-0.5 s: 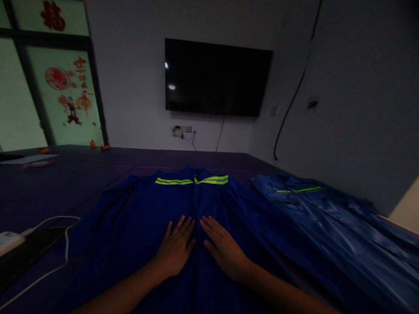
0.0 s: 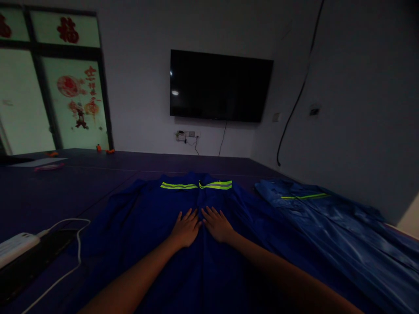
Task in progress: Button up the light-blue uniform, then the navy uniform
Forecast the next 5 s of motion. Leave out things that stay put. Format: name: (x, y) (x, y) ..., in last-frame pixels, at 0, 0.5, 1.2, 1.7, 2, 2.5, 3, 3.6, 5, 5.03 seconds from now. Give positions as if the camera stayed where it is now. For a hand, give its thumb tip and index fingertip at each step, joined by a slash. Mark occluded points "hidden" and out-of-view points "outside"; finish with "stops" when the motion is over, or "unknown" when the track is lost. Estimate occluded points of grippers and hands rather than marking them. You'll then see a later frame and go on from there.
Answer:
navy uniform with reflective stripes: (200, 235) (199, 233) (200, 226) (199, 225) (199, 227) (199, 226) (200, 227) stops
left hand: (201, 224)/(201, 216) (198, 205)/(200, 202) (198, 193)/(198, 186) (196, 192)/(198, 189) (195, 193)/(198, 189) (198, 194)/(199, 192) (197, 193)/(201, 195) (197, 191)/(200, 190) stops
right hand: (204, 221)/(202, 211) (200, 198)/(202, 192) (204, 191)/(203, 190) (206, 189)/(202, 187) (205, 189)/(201, 190) (201, 191)/(202, 191) (201, 190)/(202, 191) (201, 191)/(200, 191) (203, 187)/(200, 193) (203, 188)/(200, 193)

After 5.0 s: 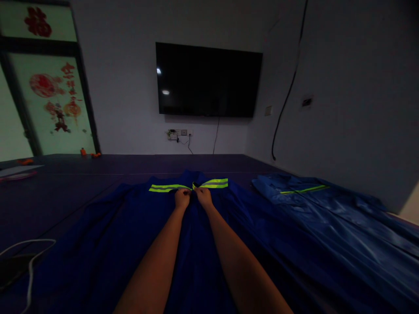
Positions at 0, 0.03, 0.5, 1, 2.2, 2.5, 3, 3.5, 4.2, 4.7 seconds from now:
right hand: (195, 189)/(193, 195) (195, 189)/(193, 195) (194, 194)/(191, 194) stops

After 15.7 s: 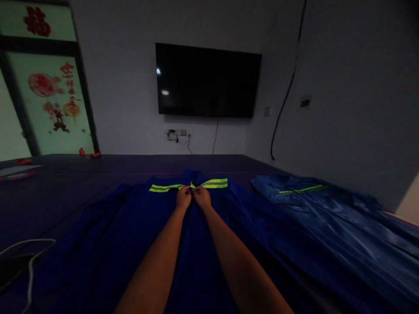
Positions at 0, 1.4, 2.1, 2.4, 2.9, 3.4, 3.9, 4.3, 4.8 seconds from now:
left hand: (189, 194)/(191, 186) (188, 198)/(191, 189) (187, 206)/(191, 196) (184, 205)/(188, 196) (184, 204)/(188, 199) (190, 208)/(192, 207) stops
right hand: (193, 191)/(193, 191) (193, 203)/(190, 200) (192, 210)/(190, 205) (188, 211)/(192, 204) (202, 201)/(199, 200) (193, 202)/(196, 200) (200, 201)/(195, 199) (200, 200)/(195, 197) (198, 200)/(193, 200)

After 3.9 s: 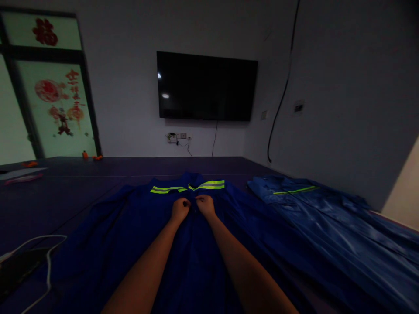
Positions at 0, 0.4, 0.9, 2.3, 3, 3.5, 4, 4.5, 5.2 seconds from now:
right hand: (198, 201)/(193, 199) (199, 200)/(194, 198) (196, 201)/(191, 200) (194, 204)/(190, 205) (194, 204)/(191, 206) stops

